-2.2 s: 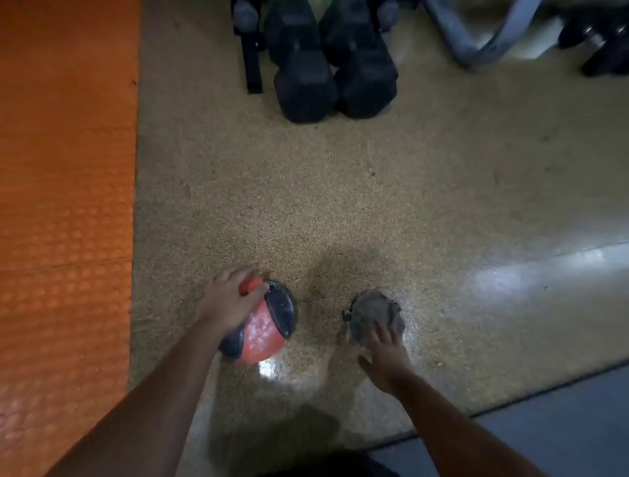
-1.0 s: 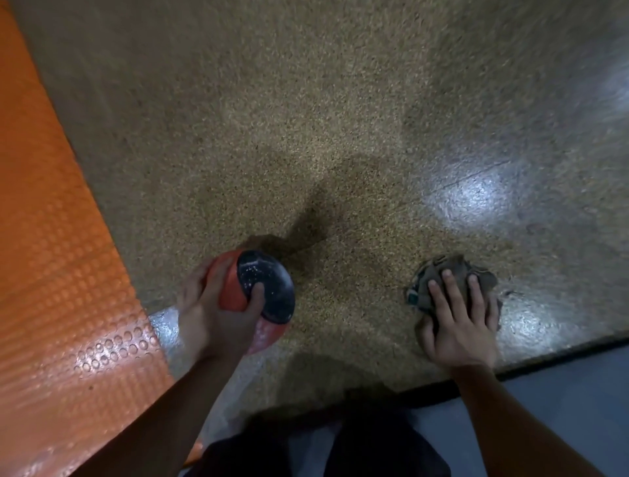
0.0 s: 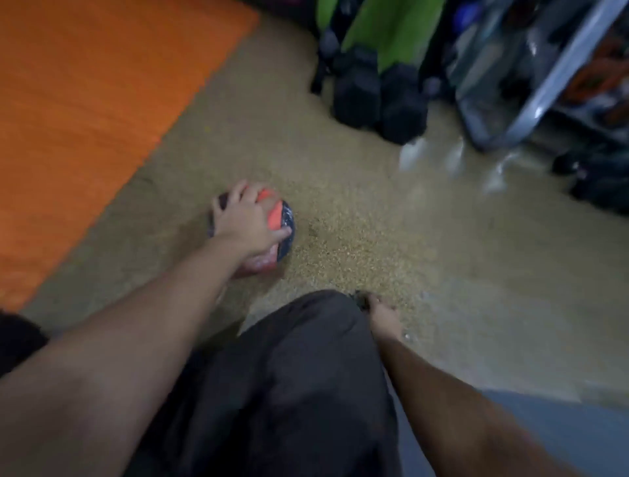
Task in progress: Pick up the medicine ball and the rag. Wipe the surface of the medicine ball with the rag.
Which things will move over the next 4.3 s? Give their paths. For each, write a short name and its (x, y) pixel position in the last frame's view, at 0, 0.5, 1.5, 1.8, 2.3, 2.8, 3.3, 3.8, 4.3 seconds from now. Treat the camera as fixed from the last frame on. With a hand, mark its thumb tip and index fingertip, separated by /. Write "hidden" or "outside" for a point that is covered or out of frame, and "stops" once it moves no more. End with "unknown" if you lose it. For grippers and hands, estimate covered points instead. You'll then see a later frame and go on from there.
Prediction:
orange and black medicine ball: (253, 232) (239, 260) (236, 246) (227, 253) (231, 256) (226, 257) (230, 257) (227, 264) (231, 259)
gray-green rag: (365, 301) (351, 212) (289, 262) (281, 276) (262, 221) (239, 227) (313, 222) (314, 226) (306, 240)
left hand: (291, 232)/(282, 193) (236, 284)/(255, 229) (231, 252)/(225, 199) (223, 245)/(222, 206) (238, 258)/(232, 206) (234, 257)/(231, 208) (232, 261)/(230, 207) (213, 266)/(227, 208) (210, 247)/(217, 203)
right hand: (361, 316)/(363, 303) (358, 217)/(344, 208) (287, 237)/(272, 243) (282, 254)/(267, 256) (264, 230)/(263, 208) (247, 239)/(242, 213) (307, 219)/(313, 209) (310, 220)/(315, 204) (302, 236)/(301, 217)

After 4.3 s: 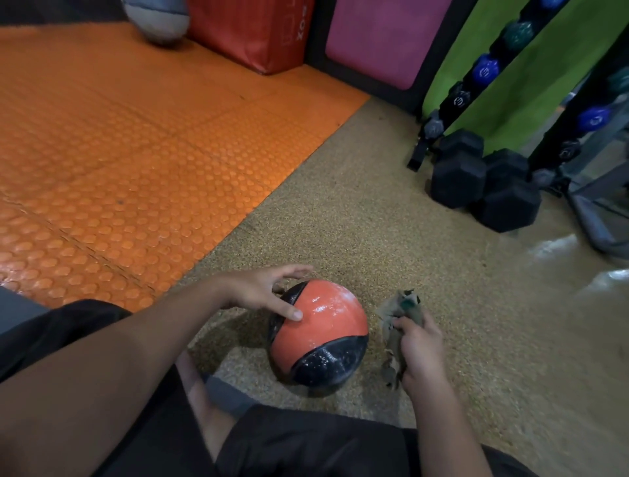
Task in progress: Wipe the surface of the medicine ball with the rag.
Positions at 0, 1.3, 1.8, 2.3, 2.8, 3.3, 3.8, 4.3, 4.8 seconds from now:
orange and black medicine ball: (318, 333) (312, 337) (284, 320) (287, 325) (286, 326) (286, 329) (283, 325) (289, 324) (289, 331)
gray-green rag: (400, 331) (387, 336) (354, 330) (364, 337) (383, 328) (359, 317) (325, 311) (318, 325) (329, 326)
left hand: (304, 318)/(316, 270) (317, 327)/(328, 280) (299, 301)/(291, 275) (298, 290)/(273, 275) (305, 281)/(290, 265) (311, 279)/(314, 271) (304, 272)/(308, 272) (318, 277)/(315, 272) (323, 284)/(321, 277)
right hand: (395, 324)/(397, 304) (389, 307)/(378, 308) (332, 326)/(342, 328) (354, 317)/(357, 301) (398, 294)/(376, 293) (346, 308)/(349, 293) (319, 309)/(316, 287) (311, 325)/(311, 307) (319, 317)/(316, 310)

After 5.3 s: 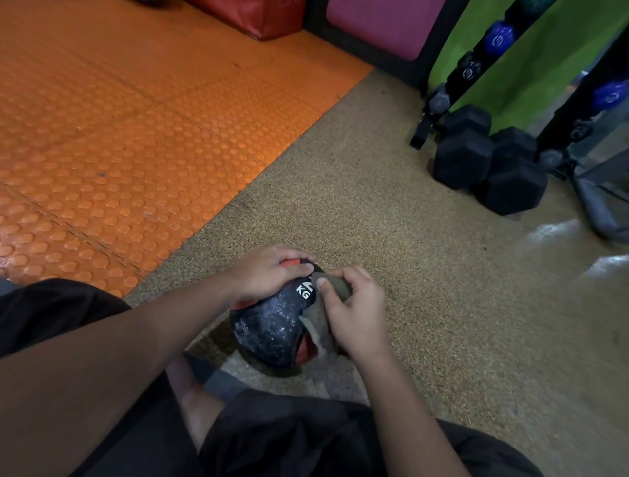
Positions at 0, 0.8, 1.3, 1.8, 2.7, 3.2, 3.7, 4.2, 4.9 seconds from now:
orange and black medicine ball: (280, 316) (281, 317) (290, 317) (292, 319) (290, 317) (288, 316) (293, 315) stops
gray-green rag: (322, 313) (311, 316) (421, 294) (410, 274) (319, 290) (317, 294) (430, 293) (383, 282) (326, 298)
left hand: (312, 264)/(317, 259) (305, 261)/(318, 263) (311, 261)/(321, 263) (313, 260)/(316, 260) (295, 336)/(315, 259) (294, 336)/(318, 259) (292, 333)/(320, 259) (298, 338)/(327, 262) (295, 339)/(328, 260)
right hand: (324, 278)/(324, 279) (314, 286)/(315, 291) (449, 282)/(411, 265) (396, 270)/(417, 265) (346, 315)/(323, 273) (340, 315)/(318, 280) (419, 279)/(430, 274) (373, 283)/(377, 273) (350, 317)/(327, 287)

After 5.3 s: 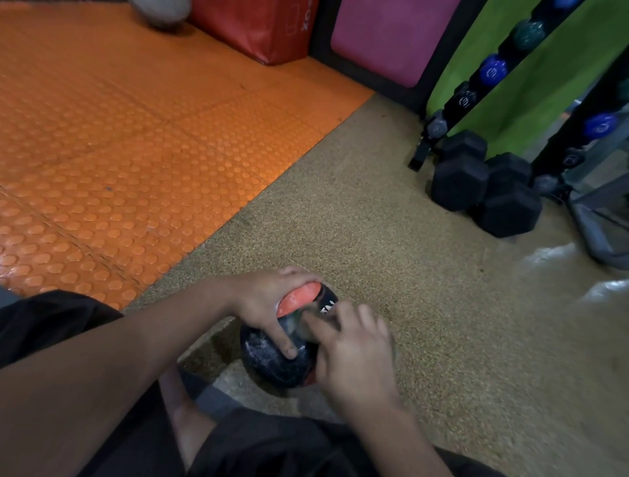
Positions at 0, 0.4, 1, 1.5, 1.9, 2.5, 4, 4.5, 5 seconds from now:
orange and black medicine ball: (290, 334) (293, 331) (314, 323) (318, 317) (305, 334) (312, 343) (308, 344) (313, 344) (312, 341)
gray-green rag: (307, 326) (305, 323) (390, 311) (371, 341) (366, 330) (343, 335) (326, 338) (366, 341) (331, 338)
left hand: (292, 356)/(323, 276) (300, 356)/(323, 275) (319, 348)/(324, 268) (317, 343)/(313, 261) (315, 357)/(328, 279) (323, 378)/(337, 292) (317, 380)/(328, 292) (334, 382)/(331, 289) (312, 384)/(336, 289)
right hand: (324, 342)/(308, 317) (317, 347)/(300, 320) (377, 303)/(377, 296) (364, 322)/(359, 306) (361, 329)/(350, 311) (344, 342)/(340, 326) (320, 333)/(321, 321) (359, 328)/(360, 323) (322, 331)/(324, 322)

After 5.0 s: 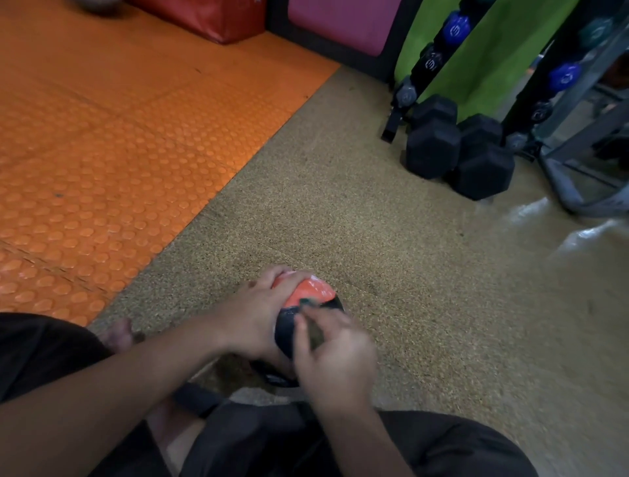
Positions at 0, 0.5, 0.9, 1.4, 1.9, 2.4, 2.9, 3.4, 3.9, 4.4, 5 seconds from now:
orange and black medicine ball: (293, 328) (299, 328) (308, 329) (306, 326) (308, 323) (308, 326) (298, 308) (302, 316) (318, 322) (326, 319) (325, 320)
gray-green rag: (311, 323) (319, 324) (343, 317) (344, 316) (308, 334) (355, 316) (400, 303) (380, 298) (345, 309) (318, 325) (327, 324)
left hand: (297, 371)/(313, 272) (315, 354)/(313, 265) (329, 366)/(308, 263) (325, 356)/(306, 261) (313, 332)/(310, 260) (331, 360)/(311, 262) (302, 321)/(269, 258) (302, 322)/(293, 257) (329, 353)/(330, 267) (324, 344)/(333, 270) (329, 357)/(338, 272)
right hand: (300, 317)/(302, 308) (309, 316)/(310, 309) (339, 305)/(339, 304) (335, 306)/(337, 301) (293, 326)/(294, 320) (347, 303)/(348, 300) (394, 275)/(400, 272) (368, 278)/(369, 272) (333, 303)/(337, 291) (309, 323)/(310, 312) (322, 319)/(323, 314)

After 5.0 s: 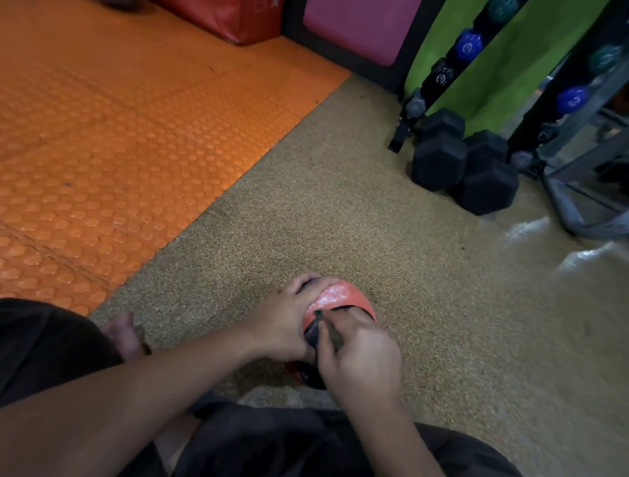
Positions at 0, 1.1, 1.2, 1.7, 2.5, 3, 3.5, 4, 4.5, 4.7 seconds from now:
orange and black medicine ball: (327, 326) (326, 329) (331, 327) (333, 329) (305, 317) (318, 334) (315, 330) (318, 335) (318, 333) (323, 333)
gray-green rag: (329, 329) (338, 323) (324, 343) (331, 346) (359, 355) (358, 306) (321, 329) (352, 314) (384, 314) (396, 314)
left hand: (329, 363)/(342, 279) (337, 357)/(347, 276) (332, 357)/(348, 281) (339, 364)/(353, 276) (311, 329)/(298, 257) (333, 361)/(328, 272) (324, 366)/(333, 279) (327, 366)/(337, 277) (322, 362)/(347, 277) (334, 355)/(335, 260)
right hand: (325, 324)/(325, 319) (333, 320)/(335, 316) (314, 340)/(316, 333) (323, 340)/(320, 332) (362, 319)/(355, 317) (351, 295)/(348, 294) (318, 329)/(316, 322) (351, 313)/(349, 305) (310, 340)/(313, 341) (392, 292)/(386, 291)

